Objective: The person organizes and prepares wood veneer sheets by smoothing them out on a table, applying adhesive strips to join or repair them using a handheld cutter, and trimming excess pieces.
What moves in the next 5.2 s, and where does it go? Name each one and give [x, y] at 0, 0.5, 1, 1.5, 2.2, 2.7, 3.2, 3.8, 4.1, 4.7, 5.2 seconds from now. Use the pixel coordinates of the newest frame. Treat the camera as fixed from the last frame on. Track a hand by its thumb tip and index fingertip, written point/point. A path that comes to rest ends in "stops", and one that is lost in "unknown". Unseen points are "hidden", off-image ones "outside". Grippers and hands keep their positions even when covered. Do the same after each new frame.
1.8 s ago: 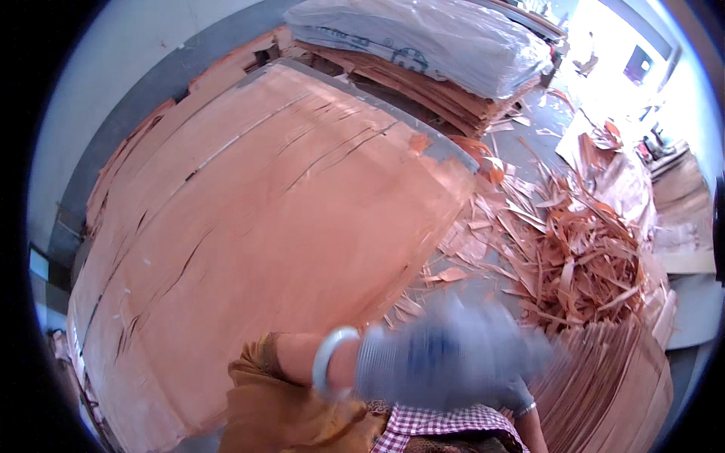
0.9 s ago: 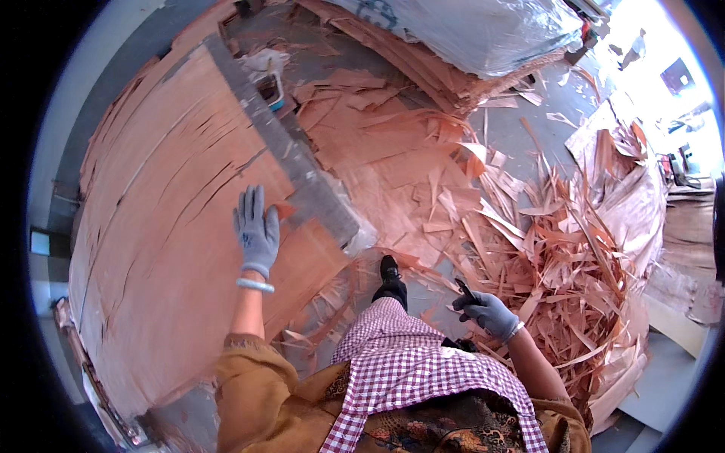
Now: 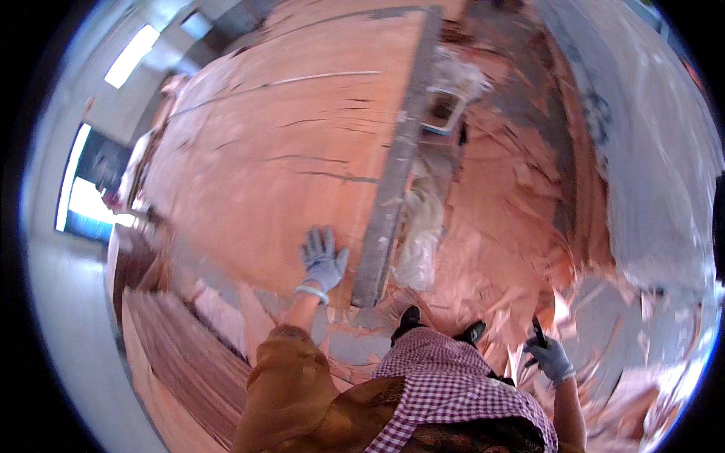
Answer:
black utility knife: [538, 332] [505, 303] [483, 227] [479, 109] [455, 87] outside [505, 74] [469, 94] [487, 77] [463, 108] [462, 103]
long white paper tape strip: hidden hidden hidden hidden [456, 106] outside [484, 76] [457, 99] [478, 89] [460, 122] [461, 231]
wooden-handled brush: hidden [442, 111] [442, 111] [442, 111] [442, 111] hidden hidden hidden [473, 100] [452, 127] hidden
right hand: [526, 349]/[525, 345] [509, 318]/[504, 317] [483, 241]/[483, 245] [474, 118]/[473, 125] [458, 89]/[456, 91] outside [505, 78]/[505, 80] [470, 94]/[470, 101] [488, 80]/[487, 89] [467, 106]/[461, 106] [468, 101]/[462, 105]

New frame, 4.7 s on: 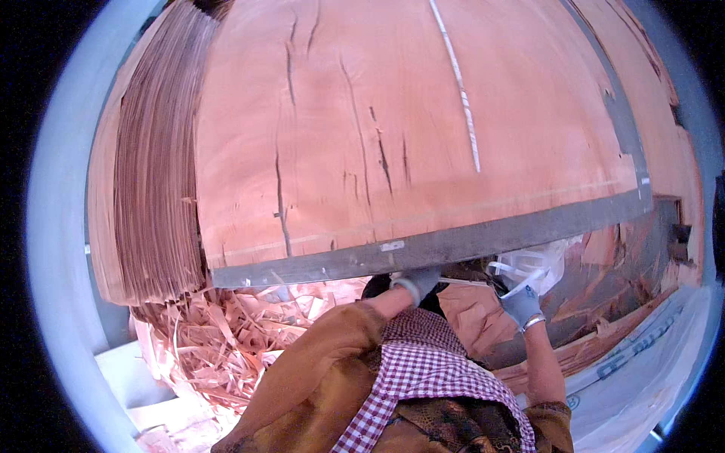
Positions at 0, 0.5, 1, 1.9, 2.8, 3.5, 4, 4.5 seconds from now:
black utility knife: [497, 284] [506, 279] [426, 281] [329, 56] [363, 64] [358, 55] [388, 57] [396, 58]
long white paper tape strip: [476, 282] [336, 318] [410, 301] [363, 119] [387, 106] [379, 117] [407, 127] [411, 109]
left hand: [436, 265]/[431, 257] [215, 366]/[211, 368] [398, 323]/[396, 315] [220, 102]/[220, 97] [311, 104]/[294, 86] [308, 104]/[301, 85] [353, 93]/[346, 68] [361, 93]/[350, 67]
right hand: [498, 291]/[501, 278] [508, 288]/[504, 278] [412, 301]/[404, 288] [329, 74]/[336, 78] [361, 79]/[373, 83] [353, 72]/[359, 76] [384, 74]/[390, 78] [393, 76]/[399, 81]

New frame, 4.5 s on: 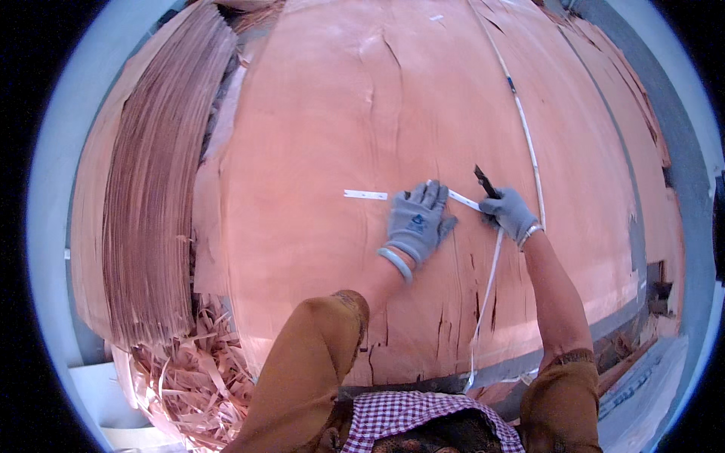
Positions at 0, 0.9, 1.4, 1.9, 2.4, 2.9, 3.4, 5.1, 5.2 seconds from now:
black utility knife: [486, 183] [395, 75] [393, 86] [386, 45] [378, 53] [418, 65] [419, 70] [392, 243] [393, 244]
long white paper tape strip: [497, 249] [441, 177] [441, 178] [428, 147] [428, 147] [449, 151] [450, 160] [433, 301] [433, 303]
left hand: [449, 219]/[442, 185] [375, 140]/[370, 121] [383, 118]/[378, 99] [371, 104]/[368, 87] [368, 76]/[366, 67] [383, 79]/[379, 63] [408, 96]/[406, 80] [360, 277]/[352, 250] [371, 285]/[362, 256]
right hand: [480, 204]/[484, 209] [391, 92]/[390, 93] [395, 103]/[396, 103] [383, 61]/[384, 65] [383, 70]/[388, 73] [413, 80]/[420, 88] [416, 86]/[420, 92] [386, 259]/[389, 255] [385, 258]/[388, 253]

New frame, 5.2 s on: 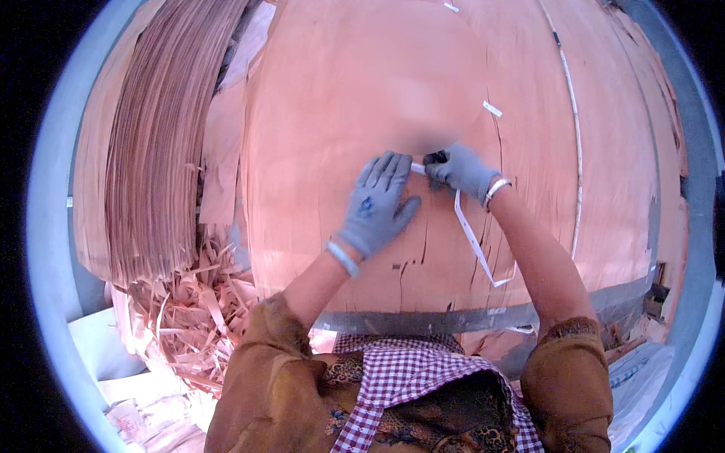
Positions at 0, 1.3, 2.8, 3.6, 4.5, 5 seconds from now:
black utility knife: [436, 157] [459, 322] [375, 361] [420, 377] [471, 368] [453, 360]
long white paper tape strip: [467, 230] [438, 319] [428, 303] stops
small veneer scrap: hidden hidden [470, 353] [470, 353] [487, 351] hidden
left hand: [411, 195]/[406, 162] [399, 184]/[404, 151] [395, 302]/[419, 286] [367, 273]/[383, 247] [379, 314]/[381, 277] unknown
right hand: [427, 171]/[429, 167] [444, 323]/[437, 328] [366, 363]/[366, 363] [410, 372]/[410, 370] [478, 367]/[478, 366] [448, 358]/[447, 355]

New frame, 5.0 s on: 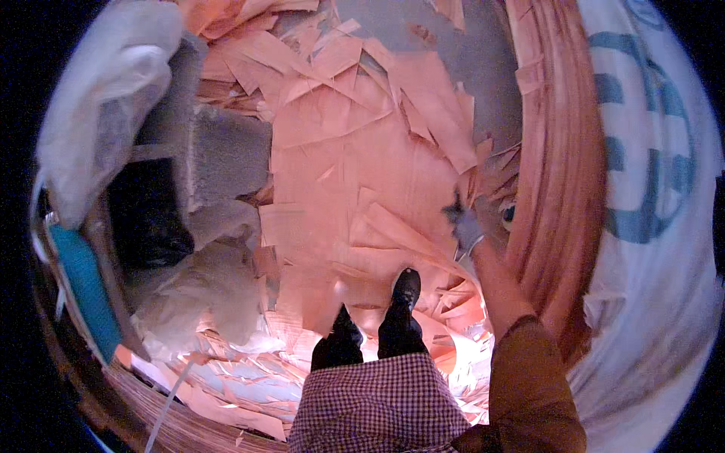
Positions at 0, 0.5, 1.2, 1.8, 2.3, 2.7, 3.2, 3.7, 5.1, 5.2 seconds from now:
black utility knife: [457, 204] [479, 161] outside hidden hidden hidden hidden hidden hidden hidden
wide veneer patch sheet: [437, 104] [439, 107] [208, 423] hidden hidden [100, 396] hidden [74, 356] hidden hidden
right hand: [447, 215]/[445, 213] [465, 155]/[462, 156] outside unknown

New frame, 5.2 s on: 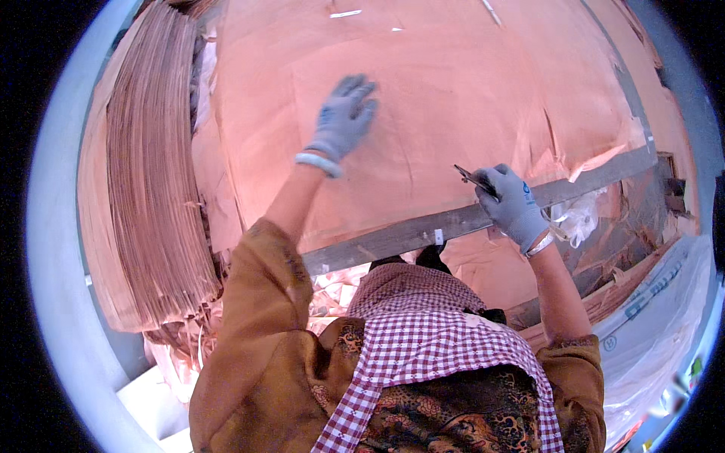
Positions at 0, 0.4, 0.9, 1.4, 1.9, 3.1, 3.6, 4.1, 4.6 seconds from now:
black utility knife: [476, 181] [445, 182] [466, 187] [471, 182] [446, 199] [310, 120] [317, 114] [316, 125] [354, 258]
wide veneer patch sheet: [413, 134] [379, 131] [380, 130] [379, 126] [360, 137] [340, 135] stops
left hand: [377, 108]/[372, 91] [318, 143]/[305, 146] [324, 129]/[314, 134] [322, 119]/[314, 120] [301, 149]/[291, 150] [300, 138]/[300, 112] [302, 135]/[302, 112] [301, 133]/[302, 112] [318, 137]/[300, 115]
right hand: [480, 190]/[478, 176] [446, 197]/[447, 167] [464, 199]/[469, 166] [466, 196]/[468, 167] [452, 210]/[446, 186] [309, 135]/[319, 147] [312, 124]/[331, 135] [320, 152]/[329, 151] [363, 280]/[369, 270]

